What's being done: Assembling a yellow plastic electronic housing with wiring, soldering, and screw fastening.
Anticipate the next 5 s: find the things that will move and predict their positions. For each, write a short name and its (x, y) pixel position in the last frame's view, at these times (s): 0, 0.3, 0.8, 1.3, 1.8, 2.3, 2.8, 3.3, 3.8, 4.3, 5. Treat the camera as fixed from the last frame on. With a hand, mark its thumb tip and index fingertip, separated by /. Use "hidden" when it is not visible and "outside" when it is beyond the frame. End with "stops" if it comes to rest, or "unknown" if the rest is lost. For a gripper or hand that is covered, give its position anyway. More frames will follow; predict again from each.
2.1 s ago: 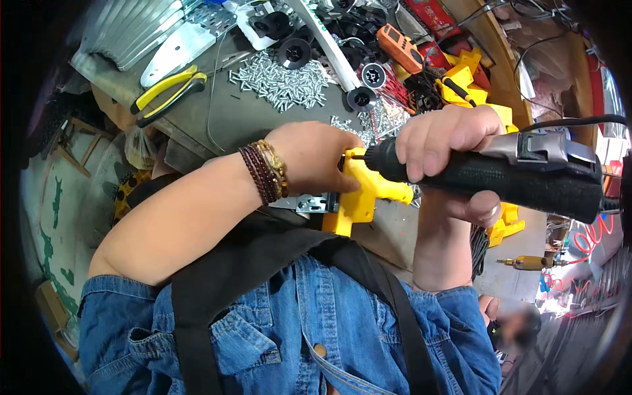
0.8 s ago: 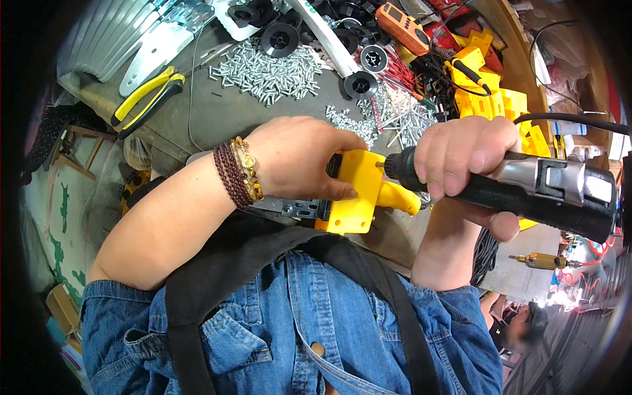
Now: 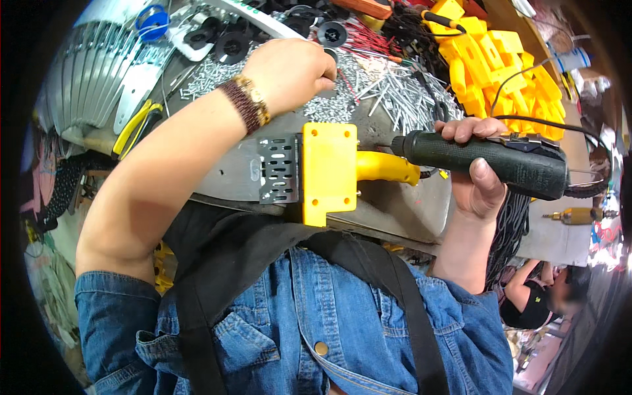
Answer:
dark electric screwdriver: (481, 161) (473, 177) (453, 163) (449, 159) (446, 149) stops
left hand: (324, 84)/(321, 76) (333, 87)/(326, 85) (290, 92)/(289, 88) (272, 148)/(272, 144) (274, 147)/(276, 138) (277, 148)/(278, 138) (276, 148)/(280, 137) (278, 149)/(282, 139) (280, 149)/(280, 136) (281, 149)/(281, 140) (280, 146)/(280, 143)
right hand: (474, 177)/(479, 122) (509, 186)/(506, 155) (494, 163)/(484, 142) (494, 158)/(480, 142) (494, 153)/(478, 127) (492, 154)/(476, 126) (492, 154)/(476, 124) (492, 155)/(478, 134) unknown

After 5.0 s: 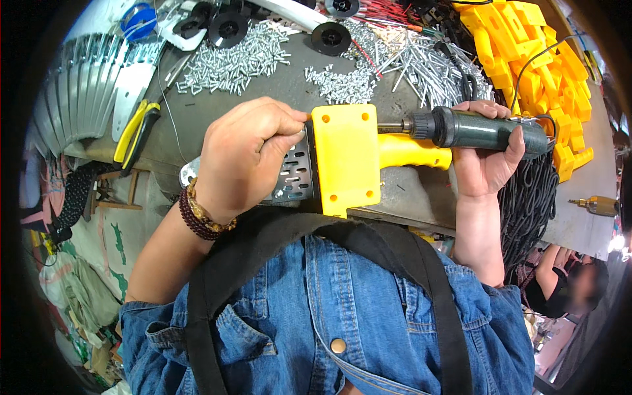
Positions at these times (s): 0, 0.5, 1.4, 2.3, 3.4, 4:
yellow welding tool with metal heating plate: (344, 157) (330, 150) (326, 149) (334, 150) stops
dark electric screwdriver: (474, 131) (527, 185) (510, 189) (473, 186) (464, 188) (483, 196)
left hand: (292, 134)/(292, 132) (345, 57)/(345, 49) (272, 167)/(269, 163) (289, 191)/(285, 184) (291, 196)/(290, 189) (294, 190)/(293, 190)
right hand: (524, 141)/(511, 113) (542, 200)/(537, 155) (525, 195)/(523, 158) (514, 191)/(505, 151) (513, 196)/(505, 161) (516, 211)/(517, 167)

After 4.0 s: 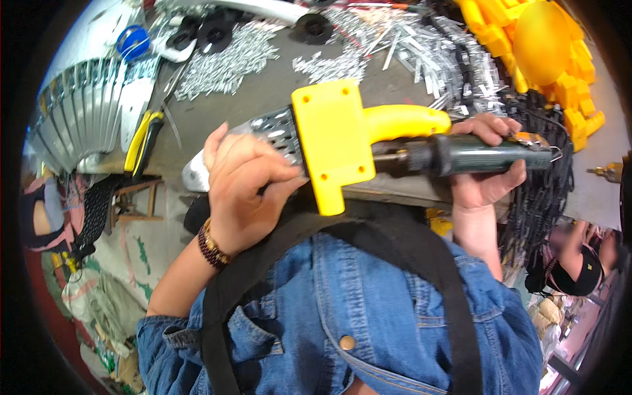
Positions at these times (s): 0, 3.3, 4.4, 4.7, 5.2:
yellow welding tool with metal heating plate: (331, 136) (180, 65) (198, 59) (202, 58) (204, 60)
dark electric screwdriver: (476, 155) (493, 72) stops
round black dial knob: (313, 29) (280, 70) (209, 43) stops
left hand: (292, 179)/(288, 179) (146, 335)/(87, 320) unknown
right hand: (527, 178)/(521, 131) (294, 53)/(273, 43) (207, 54)/(190, 43) (209, 52)/(193, 38) (204, 53)/(201, 33)

